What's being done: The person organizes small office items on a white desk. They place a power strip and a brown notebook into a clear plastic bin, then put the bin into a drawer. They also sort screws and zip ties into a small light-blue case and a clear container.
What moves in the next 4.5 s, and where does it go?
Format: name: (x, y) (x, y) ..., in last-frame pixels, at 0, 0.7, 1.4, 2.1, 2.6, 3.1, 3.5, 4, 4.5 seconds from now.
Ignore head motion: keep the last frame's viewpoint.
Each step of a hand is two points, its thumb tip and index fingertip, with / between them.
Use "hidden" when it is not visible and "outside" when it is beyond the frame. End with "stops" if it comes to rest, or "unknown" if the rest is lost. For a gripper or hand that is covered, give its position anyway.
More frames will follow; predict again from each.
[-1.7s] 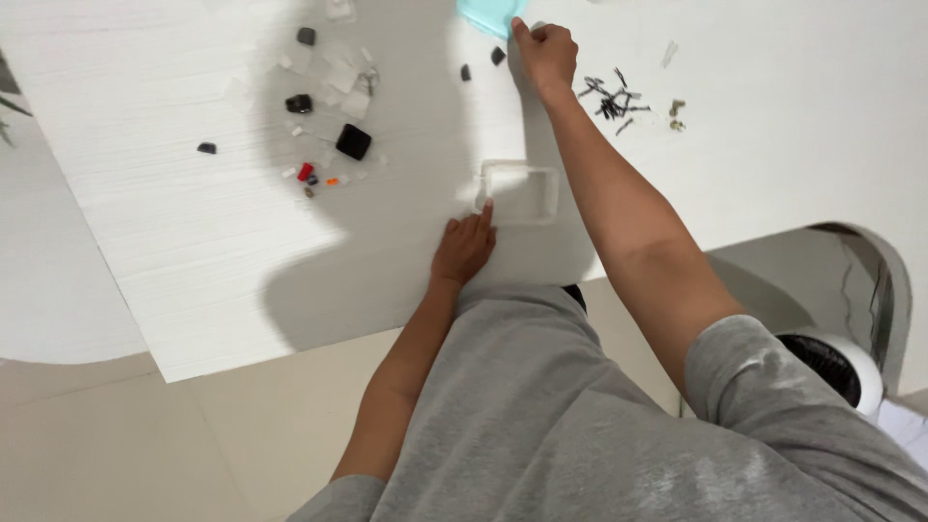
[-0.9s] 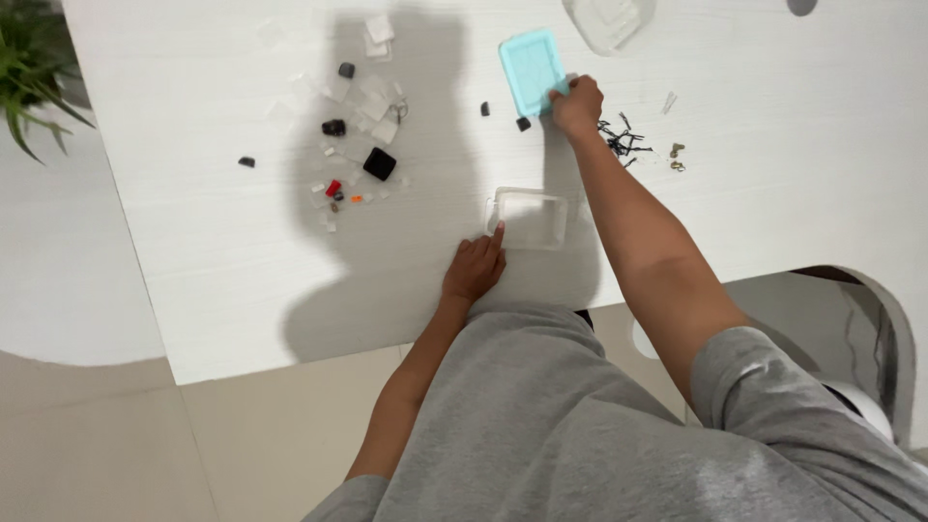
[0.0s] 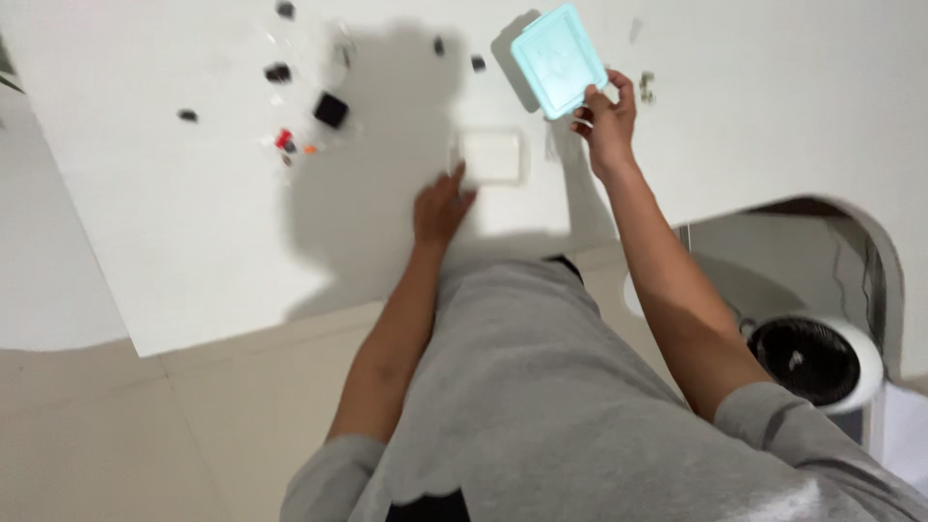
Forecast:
light-blue plastic case: (558, 61) (499, 231) (469, 264) (483, 142) (488, 128) (502, 110) (509, 106) (520, 98) (532, 118)
clear rectangular container with latches: (490, 157) (490, 157) (490, 157) (437, 67) (440, 59) (443, 53) (449, 43) stops
left hand: (477, 196)/(465, 165) (487, 270)/(472, 213) (458, 301)/(449, 241) (471, 174)/(473, 111) (485, 141)/(478, 125) (491, 135)/(495, 75) (493, 140)/(496, 67) (499, 125)/(497, 99) (503, 145)/(522, 106)
right hand: (591, 91)/(603, 79) (532, 224)/(529, 203) (479, 253)/(482, 239) (505, 132)/(505, 126) unknown

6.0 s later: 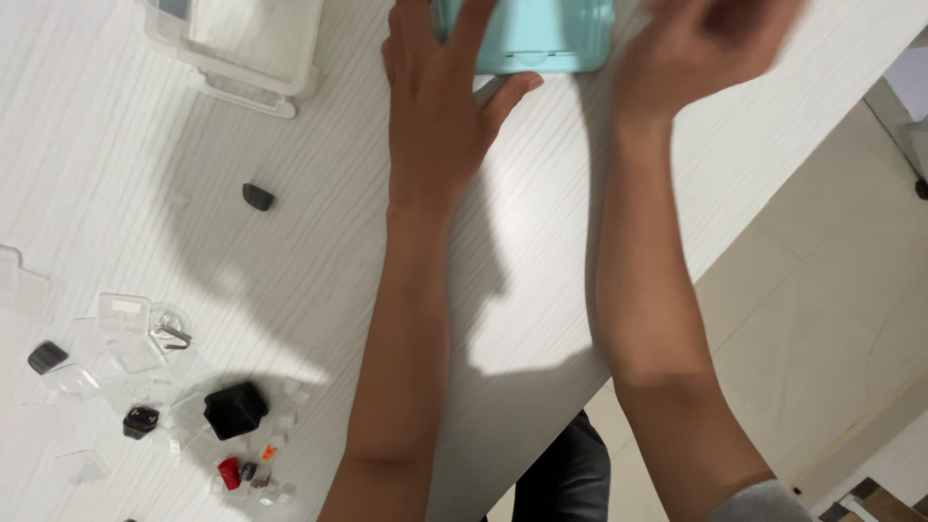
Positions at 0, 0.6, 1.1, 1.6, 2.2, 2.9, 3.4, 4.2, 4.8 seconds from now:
light-blue plastic case: (525, 26) (507, 23) (543, 7) (555, 3) (550, 6) (556, 6) (555, 2) (553, 1) (540, 4)

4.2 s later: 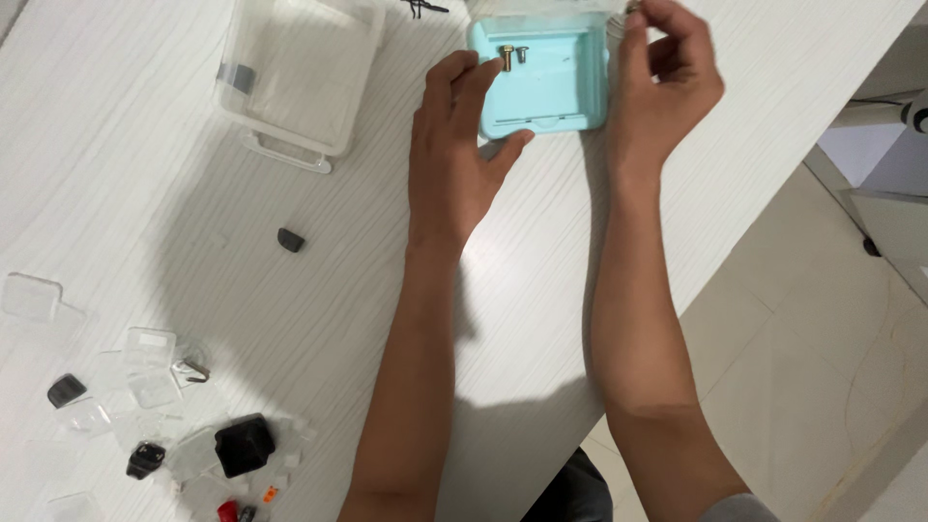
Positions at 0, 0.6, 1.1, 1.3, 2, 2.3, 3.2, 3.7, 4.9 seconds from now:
light-blue plastic case: (538, 75) (527, 78) (532, 73) (533, 71) (524, 66) (519, 68) (522, 81) (505, 85) (470, 105)
metal hex nut: (634, 7) (529, 48) (400, 73) stops
short brass bolt: hidden hidden hidden hidden (542, 51) (535, 44) (420, 75) stops
left hand: (528, 134)/(495, 63) (525, 136)/(497, 68) (522, 131)/(495, 66) (521, 132)/(495, 67) (516, 125)/(489, 65) (515, 123)/(488, 62) (520, 106)/(474, 44) (471, 94)/(445, 73) (461, 98)/(461, 79)
right hand: (637, 16)/(641, 7) (541, 53)/(541, 36) (646, 20)/outside (627, 9)/(620, 3) (556, 60)/(553, 52) (544, 58)/(546, 45) (545, 95)/(559, 48) (516, 115)/(532, 46) (515, 43)/(523, 40)

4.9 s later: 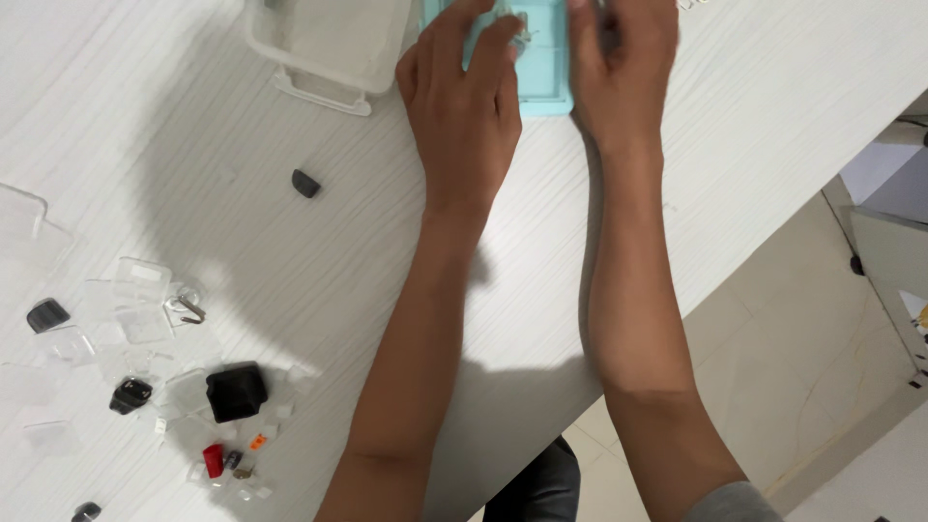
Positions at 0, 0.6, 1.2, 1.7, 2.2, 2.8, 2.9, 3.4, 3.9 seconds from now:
light-blue plastic case: (519, 55) (449, 37) (443, 29) stops
small clear plastic bag: hidden outside (571, 4) outside outside outside outside (637, 11) (633, 20)
left hand: (508, 47)/(514, 23) (456, 52)/(481, 25) (540, 36)/outside (549, 14)/outside outside (604, 1)/outside (603, 9)/outside (625, 16)/outside (633, 28)/outside
right hand: outside outside outside/(617, 12) outside outside/(634, 13) outside outside outside outside

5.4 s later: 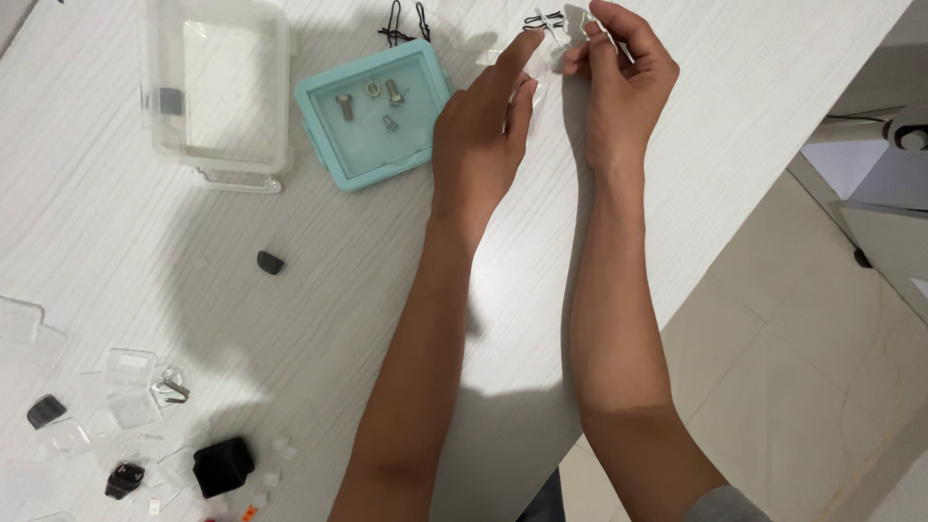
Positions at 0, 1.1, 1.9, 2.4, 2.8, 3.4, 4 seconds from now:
small clear plastic bag: (534, 75) (534, 84) (525, 80) (519, 84) (518, 94) (510, 92) (530, 82)
white twist tie: (603, 35) (590, 41) (542, 76) (529, 86) (535, 91) (529, 92) hidden
white twist tie: (548, 28) (548, 28) (548, 28) (548, 28) (560, 33) (583, 32) (610, 31)
left hand: (532, 81)/(533, 27) (537, 95)/(544, 53) (538, 82)/(528, 43) (523, 78)/(522, 65) (531, 82)/(510, 46) (530, 82)/(516, 37) (533, 87)/(533, 62)
right hand: (598, 33)/(590, 10) (603, 28)/(608, 12) (555, 65)/(547, 65) (602, 34)/(593, 25) (574, 34)/(576, 36) (632, 16)/(615, 25) (604, 30)/(604, 17)

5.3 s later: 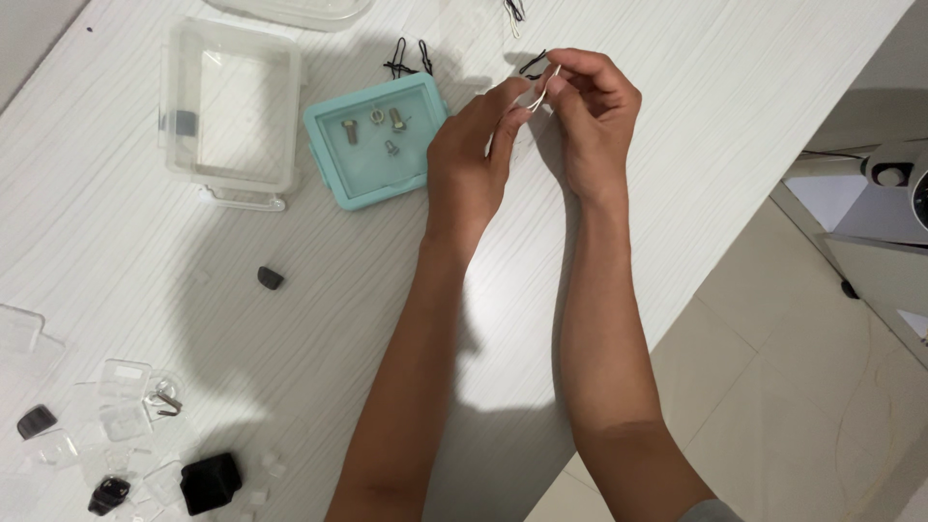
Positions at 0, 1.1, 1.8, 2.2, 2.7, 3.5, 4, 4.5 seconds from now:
small clear plastic bag: (523, 104) (511, 130) (513, 137) (508, 141) (517, 121) (506, 124) (515, 135) (511, 123)
white twist tie: (544, 90) (540, 94) (522, 121) (512, 132) hidden hidden hidden hidden
white twist tie: hidden hidden hidden hidden hidden (533, 66) (541, 71) (535, 98)
left hand: (528, 112)/(520, 81) (515, 100)/(512, 101) (514, 105)/(519, 99) (508, 99)/(509, 98) (525, 107)/(513, 99) (520, 109)/(516, 100) (522, 113)/(504, 106) (534, 122)/(502, 93)
right hand: (550, 79)/(550, 59) (551, 76)/(552, 57) (535, 95)/(523, 92) (522, 100)/(526, 99) (562, 62)/(546, 47) (542, 61)/(546, 70) (575, 64)/(568, 70) (557, 68)/(556, 68)

